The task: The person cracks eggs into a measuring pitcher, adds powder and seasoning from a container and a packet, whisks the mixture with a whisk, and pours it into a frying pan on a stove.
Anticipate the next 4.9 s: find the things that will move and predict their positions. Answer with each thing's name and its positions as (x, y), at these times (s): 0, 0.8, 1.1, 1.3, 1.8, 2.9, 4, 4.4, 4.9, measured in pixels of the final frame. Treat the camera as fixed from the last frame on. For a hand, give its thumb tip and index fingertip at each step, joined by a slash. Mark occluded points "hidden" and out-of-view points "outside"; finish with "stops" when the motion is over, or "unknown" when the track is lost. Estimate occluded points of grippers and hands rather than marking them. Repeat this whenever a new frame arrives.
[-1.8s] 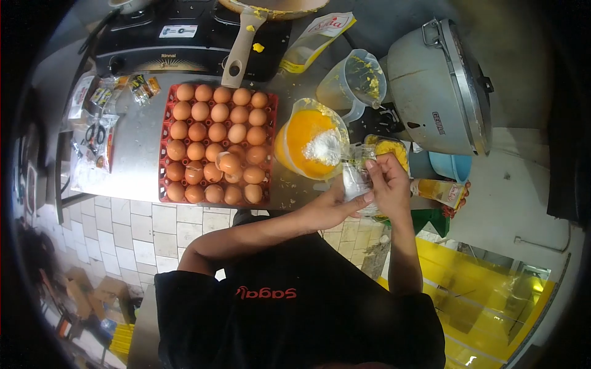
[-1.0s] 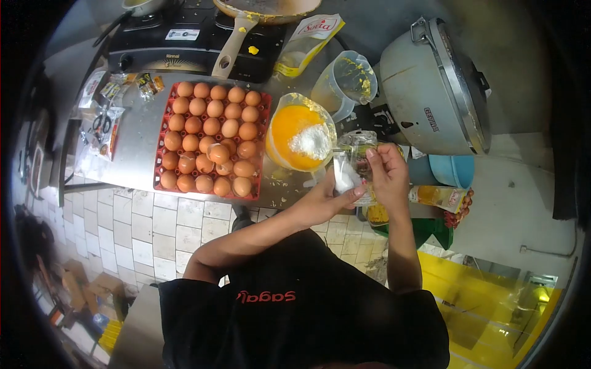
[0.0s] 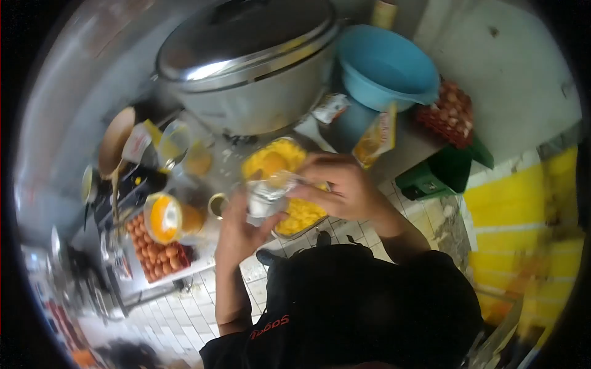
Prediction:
clear packet of white powder: (268, 196) (383, 115) stops
metal wire whisk: (173, 161) (173, 161) (173, 161) (173, 161) (149, 139) (160, 212) (164, 200) (162, 197) (170, 205)
left hand: (283, 219)/(259, 178) (175, 237)/(156, 232) (155, 246)/(139, 247) (163, 240)/(143, 238) (176, 264)/(172, 252) (174, 255)/(172, 243) (175, 240)/(176, 239) (172, 240)/(175, 236) (166, 240)/(169, 234)
right hand: (294, 197)/(294, 180) (424, 100)/(426, 100) (260, 211)/(254, 184) (179, 198)/(176, 168) (132, 131)/(143, 128) (142, 208)/(150, 214) (145, 185)/(147, 186) (142, 180)/(144, 181) (151, 181)/(152, 183)

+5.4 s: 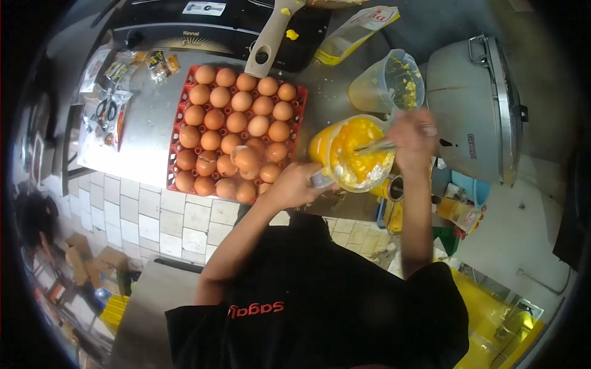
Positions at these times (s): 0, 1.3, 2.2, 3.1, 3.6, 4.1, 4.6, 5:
metal wire whisk: (384, 145) (430, 172) (373, 146) (386, 142) (421, 156) (398, 174) (433, 155) (391, 154)
left hand: (336, 186)/(326, 176) (340, 188)/(334, 174) (334, 186)/(327, 178) (335, 180)/(331, 164) (337, 179)/(334, 164) (340, 180)/(335, 160) (341, 178)/(333, 164) (339, 178)/(331, 165)
right hand: (402, 114)/(407, 126) (492, 150)/(479, 168) (406, 122)/(403, 131) (403, 118)/(402, 126) (475, 137)/(477, 158) (424, 152)/(428, 170) (488, 140)/(490, 159) (389, 133)/(397, 144)

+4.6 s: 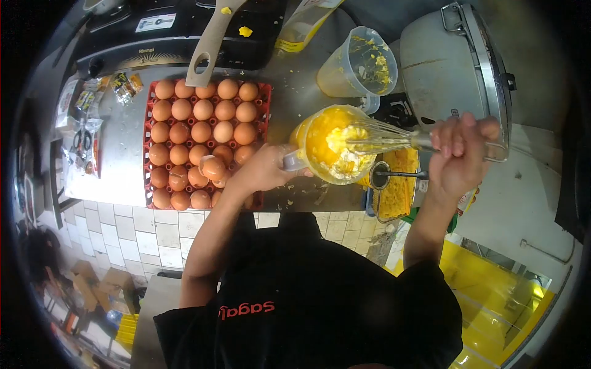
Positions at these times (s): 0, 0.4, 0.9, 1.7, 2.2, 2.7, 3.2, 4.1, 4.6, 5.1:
metal wire whisk: (406, 140) (362, 143) (369, 137) (373, 123) (344, 127) (411, 131) (343, 127) (361, 110) (396, 133) (358, 116)
right hand: (471, 116)/(476, 139) (357, 120)/(368, 131) (387, 116)/(388, 117) (349, 108)/(357, 115) (346, 103)/(356, 110) (479, 106)/(483, 126) (329, 109)/(342, 115) (395, 61)/(414, 77) (430, 94)/(445, 110) (383, 69)/(404, 83)

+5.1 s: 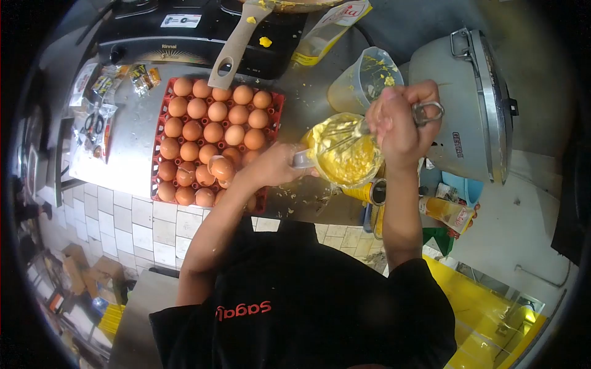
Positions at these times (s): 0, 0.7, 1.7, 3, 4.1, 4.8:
metal wire whisk: (364, 130) (390, 153) (393, 170) (417, 147) (359, 143) (357, 142)
left hand: (317, 175)/(310, 163) (323, 185)/(320, 127) (304, 171)/(303, 148) (308, 171)/(299, 156) (312, 177)/(301, 163) (314, 172)/(303, 158)
right hand: (389, 90)/(407, 103) (418, 127)/(430, 140) (412, 152)/(429, 163) (479, 133)/(484, 149) (381, 132)/(378, 136) (398, 124)/(398, 132)

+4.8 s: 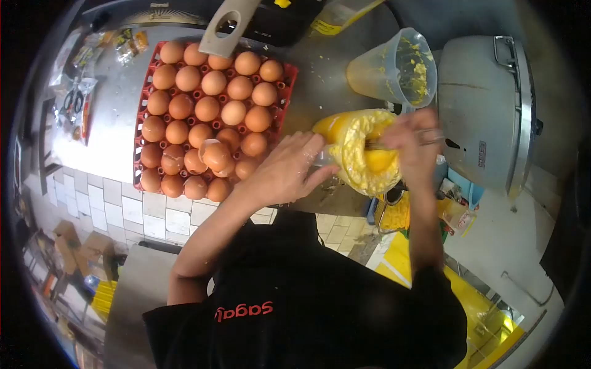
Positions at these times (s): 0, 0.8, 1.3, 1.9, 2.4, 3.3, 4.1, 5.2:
metal wire whisk: (388, 141) (410, 144) (416, 154) (423, 160) (505, 220) (410, 151) (395, 151) (409, 165)
measuring pitcher of egg mixture: (363, 149) (365, 154) (366, 156) (370, 154) stops
right hand: (438, 129)/(438, 140) (415, 135)/(417, 132) (423, 125)/(426, 129) (468, 142)/(472, 151) (557, 267)/(550, 278) (438, 141)/(440, 154) (414, 133)/(417, 139) (411, 151)/(421, 149)

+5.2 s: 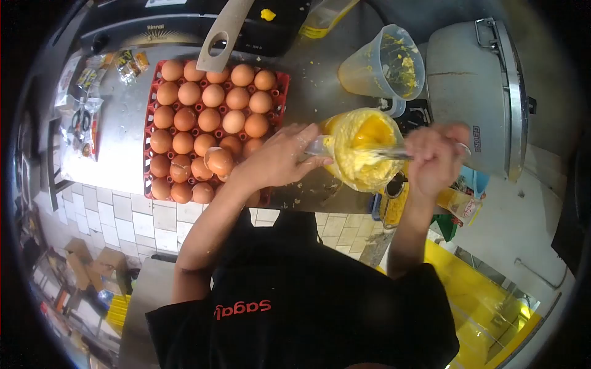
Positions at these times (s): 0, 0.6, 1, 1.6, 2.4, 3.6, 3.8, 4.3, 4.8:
metal wire whisk: (399, 154) (410, 151) (411, 151) (387, 144) (382, 142) (407, 188) (422, 173) (434, 154) (409, 144)
right hand: (399, 140)/(408, 137) (452, 150)/(464, 144) (426, 136)/(425, 131) (424, 125)/(423, 123) (399, 126)/(398, 122) (421, 187)/(421, 191) (446, 164)/(443, 170) (484, 153)/(484, 152) (415, 122)/(417, 112)

